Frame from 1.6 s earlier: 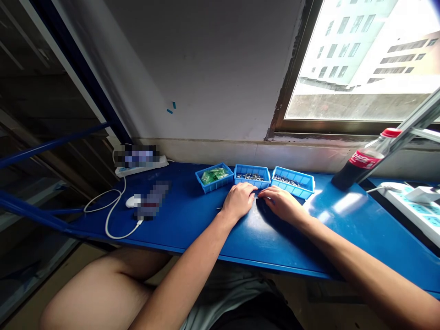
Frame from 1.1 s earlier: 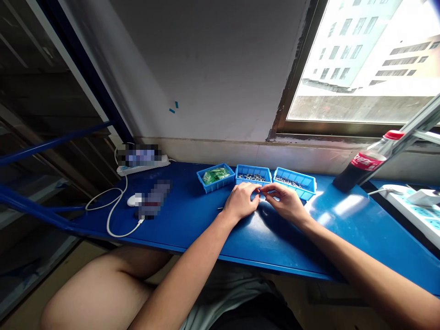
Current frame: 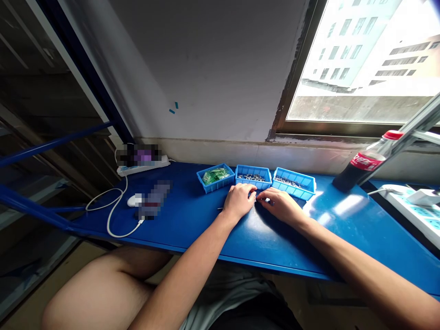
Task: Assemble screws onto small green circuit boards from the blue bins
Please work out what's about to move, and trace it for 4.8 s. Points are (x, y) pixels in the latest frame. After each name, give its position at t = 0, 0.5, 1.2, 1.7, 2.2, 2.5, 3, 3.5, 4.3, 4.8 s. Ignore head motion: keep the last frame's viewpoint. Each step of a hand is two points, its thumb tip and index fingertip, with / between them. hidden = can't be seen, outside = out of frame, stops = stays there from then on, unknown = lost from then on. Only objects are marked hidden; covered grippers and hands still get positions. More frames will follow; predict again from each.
left hand: (254, 193)/(258, 191) (262, 195)/(265, 194) (263, 193)/(265, 190) (259, 194)/(265, 188) (262, 193)/(265, 192) (259, 196)/(265, 192) (261, 191)/(259, 181) (263, 191)/(260, 183) (267, 197)/(266, 180) (266, 192)/(261, 179)
right hand: (261, 201)/(257, 202) (265, 192)/(262, 191) (264, 194)/(263, 189) (263, 195)/(262, 188) (263, 195)/(261, 193) (262, 195)/(262, 194) (266, 191)/(267, 188) (263, 194)/(262, 190) (263, 193)/(261, 187) (265, 191)/(263, 186)

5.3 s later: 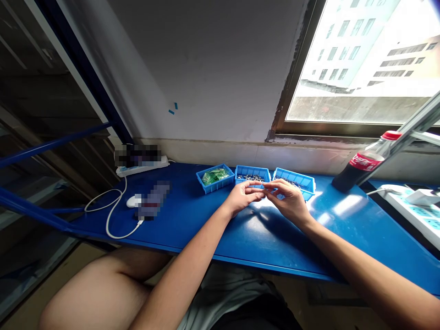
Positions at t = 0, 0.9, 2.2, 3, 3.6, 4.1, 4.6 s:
left hand: (266, 196)/(262, 185) (253, 195)/(257, 193) (256, 189)/(261, 187) (263, 194)/(266, 190) (261, 200)/(266, 180) (259, 191)/(255, 170) (263, 191)/(260, 190)
right hand: (265, 192)/(262, 187) (269, 183)/(267, 182) (262, 193)/(261, 191) (262, 194)/(263, 193) (261, 195)/(263, 198) (263, 193)/(265, 196) (262, 195)/(259, 194)

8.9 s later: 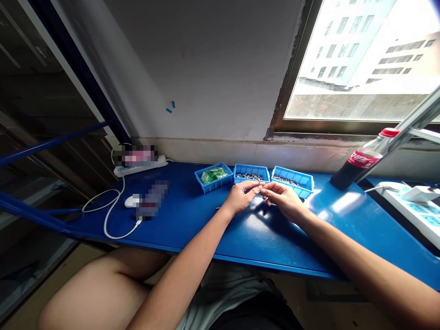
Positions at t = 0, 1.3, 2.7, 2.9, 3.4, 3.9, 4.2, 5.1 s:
small metal screw: hidden hidden (256, 190) (257, 190) (261, 191) (260, 188) (260, 188) (248, 183)
left hand: (261, 189)/(265, 187) (248, 190)/(254, 187) (255, 193)/(257, 175) (257, 197)/(260, 177) (259, 193)/(261, 179) (260, 189)/(259, 183) (259, 190)/(259, 191) (250, 180)/(249, 182)
right hand: (262, 192)/(263, 192) (268, 182)/(263, 188) (258, 194)/(257, 192) (259, 194)/(260, 195) (261, 192)/(264, 194) (261, 192)/(259, 193) (260, 193)/(258, 194) (254, 204)/(248, 202)

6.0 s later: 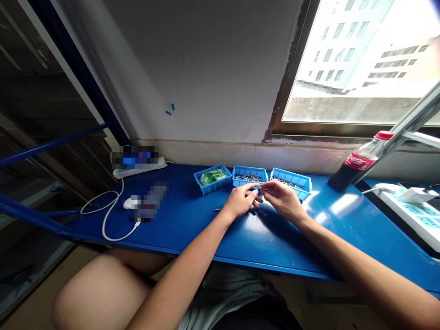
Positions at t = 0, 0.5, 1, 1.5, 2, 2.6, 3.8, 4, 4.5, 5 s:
left hand: (259, 192)/(262, 187) (257, 195)/(257, 183) (258, 196)/(259, 179) (259, 192)/(257, 187) (262, 191)/(253, 191) (262, 189)/(263, 187) (262, 191)/(254, 192) (260, 189)/(259, 189) (255, 191)/(263, 188) (245, 192)/(252, 190)
right hand: (262, 193)/(262, 189) (259, 194)/(258, 192) (261, 191)/(262, 194) (258, 195)/(257, 197) (258, 196)/(254, 196) (261, 193)/(256, 195) (258, 197)/(256, 198) (260, 195)/(254, 195) (263, 189)/(260, 191) (268, 179)/(267, 182)

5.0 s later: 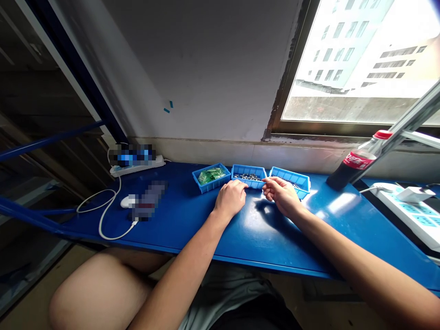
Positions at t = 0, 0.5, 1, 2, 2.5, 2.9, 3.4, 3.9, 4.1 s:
left hand: (243, 191)/(251, 189) (240, 194)/(246, 187) (246, 190)/(253, 185) (254, 188)/(254, 179) (257, 191)/(260, 189) (255, 193)/(253, 179) (255, 188)/(250, 172) (256, 188)/(253, 177) (257, 190)/(257, 186)
right hand: (267, 178)/(266, 181) (270, 178)/(265, 184) (260, 188)/(258, 190) (259, 192)/(257, 179) (258, 192)/(258, 191) (258, 192)/(256, 191) (259, 190)/(258, 194) (256, 194)/(254, 196) (259, 191)/(254, 194)

